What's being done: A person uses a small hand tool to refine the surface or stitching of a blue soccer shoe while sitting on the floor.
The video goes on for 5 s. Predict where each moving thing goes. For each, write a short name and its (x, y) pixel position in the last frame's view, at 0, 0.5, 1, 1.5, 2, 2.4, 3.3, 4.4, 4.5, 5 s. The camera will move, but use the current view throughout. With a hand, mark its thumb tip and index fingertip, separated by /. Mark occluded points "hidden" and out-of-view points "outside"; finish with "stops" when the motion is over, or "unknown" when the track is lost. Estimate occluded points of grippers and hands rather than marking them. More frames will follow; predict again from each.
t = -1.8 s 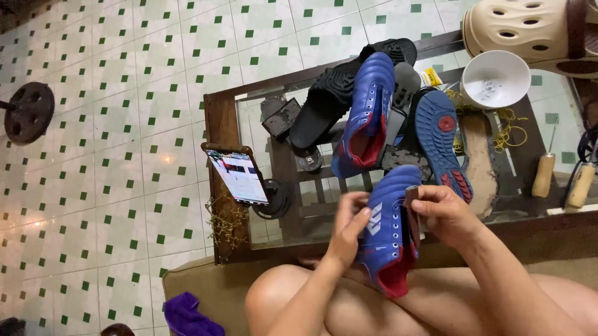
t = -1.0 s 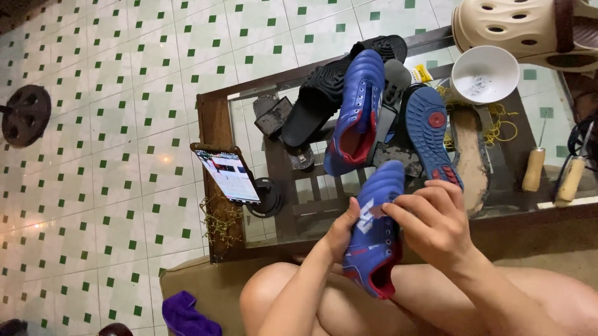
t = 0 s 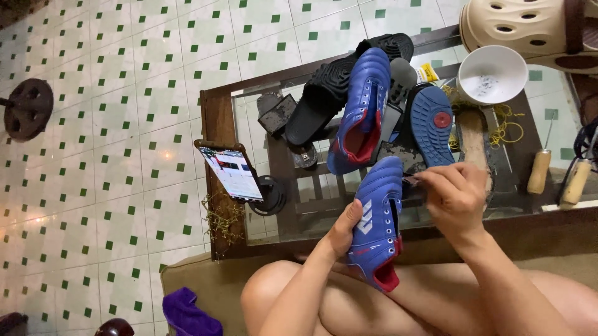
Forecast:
small brown piece of sandpaper: (410, 180) (397, 196) (395, 194) (415, 175) (410, 188) (405, 188) (395, 187) (397, 189) (409, 176) (401, 190)
left hand: (356, 208)/(380, 204) (351, 208)/(376, 203) (358, 210)/(382, 202) (374, 205)/(386, 177) (386, 204)/(390, 172) (406, 222)/(385, 174) (397, 225)/(374, 178) (400, 230)/(382, 178) stops
right hand: (429, 170)/(418, 178) (415, 185)/(399, 193) (414, 182)/(399, 191) (435, 168)/(421, 172) (407, 192)/(395, 196) (401, 192)/(394, 191) (404, 177)/(400, 181) (410, 178)/(400, 186) (427, 168)/(414, 173) (418, 179)/(405, 184)

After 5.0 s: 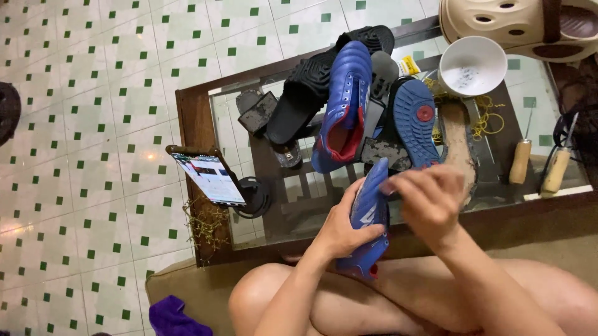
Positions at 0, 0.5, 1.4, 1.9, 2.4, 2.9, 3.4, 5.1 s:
blue soccer shoe with red lining: (368, 217) (368, 219) (370, 222) (366, 221) (362, 218) (348, 204) (377, 206) (377, 206)
small brown piece of sandpaper: (386, 188) (381, 189) (400, 165) (398, 167) (393, 172) (401, 163) (400, 164) (399, 170)
left hand: (386, 229)/(369, 175) (385, 232)/(370, 178) (385, 238)/(375, 177) (378, 240)/(371, 182) (371, 233)/(366, 184) (344, 198)/(320, 171) (274, 199)/(268, 187) unknown
right hand: (402, 176)/(390, 181) (396, 178)/(383, 183) (419, 162)/(401, 162) (409, 163)/(397, 164) (401, 166)/(391, 169) (400, 166)/(400, 167) stops

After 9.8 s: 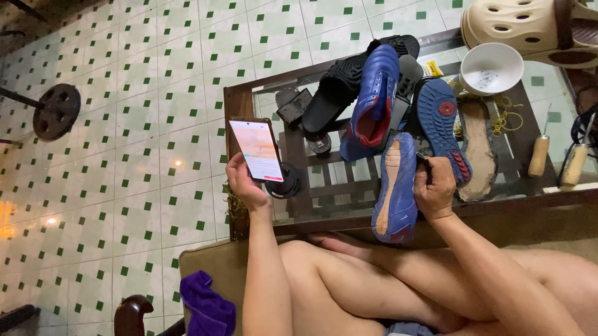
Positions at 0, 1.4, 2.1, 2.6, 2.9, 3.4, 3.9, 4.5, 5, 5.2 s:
blue soccer shoe with red lining: (395, 189) (395, 189) (395, 189) (398, 191) (397, 188) (384, 198) (384, 199) (377, 215) stops
small brown piece of sandpaper: (423, 160) (422, 160) (422, 160) (420, 162) (416, 164) (386, 177) (405, 160) (402, 182) (404, 171) (404, 167)
left hand: (242, 163)/(239, 153) (243, 177)/(226, 165) (278, 195)/(269, 189) (397, 186)/(378, 173) (419, 187)/(380, 151) (380, 180)/(379, 157) (374, 182)/(384, 162) (366, 186)/(385, 182) (370, 178)/(391, 183) (369, 180)/(389, 188)
right hand: (421, 162)/(419, 162) (421, 163)/(419, 162) (420, 163)/(418, 162) (419, 164)/(417, 164) (414, 170)/(413, 166) (392, 170)/(391, 173) (418, 156)/(408, 158) (403, 182)/(399, 182) (388, 197)/(384, 197) (408, 166)/(404, 168)

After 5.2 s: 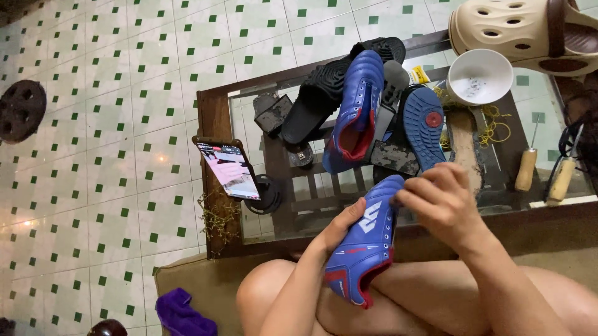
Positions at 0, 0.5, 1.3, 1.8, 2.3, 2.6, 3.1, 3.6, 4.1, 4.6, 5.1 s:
blue soccer shoe with red lining: (364, 241) (366, 241) (363, 242) (364, 243) (366, 241) (364, 240) (364, 241) (363, 240) (369, 237) (372, 231) (371, 230)
small brown piece of sandpaper: (396, 199) (395, 197) (387, 205) (393, 200) (383, 216) (395, 195) (392, 201) (380, 219) (376, 212) (381, 202) (401, 182)
left hand: (359, 204)/(380, 209) (363, 202)/(381, 209) (364, 204)/(383, 198) (370, 206)/(386, 195) (370, 202)/(385, 189) (367, 204)/(383, 192) (369, 203)/(385, 188) (366, 204)/(384, 188) (378, 232)/(381, 182) (384, 232)/(376, 180) (380, 233)/(379, 177)
right hand: (400, 199)/(396, 198) (396, 195)/(397, 194) (394, 199)/(389, 199) (397, 198)/(395, 200) (392, 214)/(386, 213) (405, 194)/(398, 193) (396, 201)/(394, 201) (386, 216)/(382, 214) (392, 202)/(382, 208) (397, 195)/(386, 198) (410, 175)/(402, 183)

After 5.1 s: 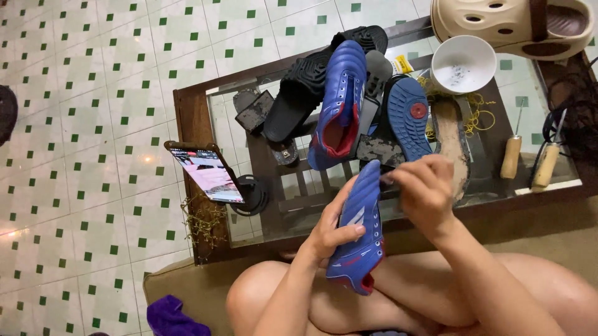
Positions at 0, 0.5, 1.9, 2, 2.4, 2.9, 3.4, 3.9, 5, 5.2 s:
blue soccer shoe with red lining: (359, 229) (356, 230) (352, 226) stops
small brown piece of sandpaper: (387, 178) (389, 175) (398, 165) (394, 178) (397, 190) (424, 182) (406, 208) (390, 216) (412, 180) (394, 207)
left hand: (366, 233)/(365, 173) (359, 230)/(362, 167) (345, 210)/(354, 186) (338, 198)/(352, 185) (336, 193)/(356, 184) (337, 195)/(351, 180) (331, 195)/(343, 182) (331, 194)/(351, 182) (339, 194)/(350, 175) (336, 192)/(350, 175)
right hand: (396, 171)/(388, 179) (396, 173)/(388, 178) (401, 161)/(394, 164) (407, 175)/(393, 176) (402, 188)/(397, 188) (395, 200)/(394, 203) (380, 237)/(379, 232) (369, 241)/(368, 236) (385, 195)/(388, 199) (374, 223)/(373, 225)

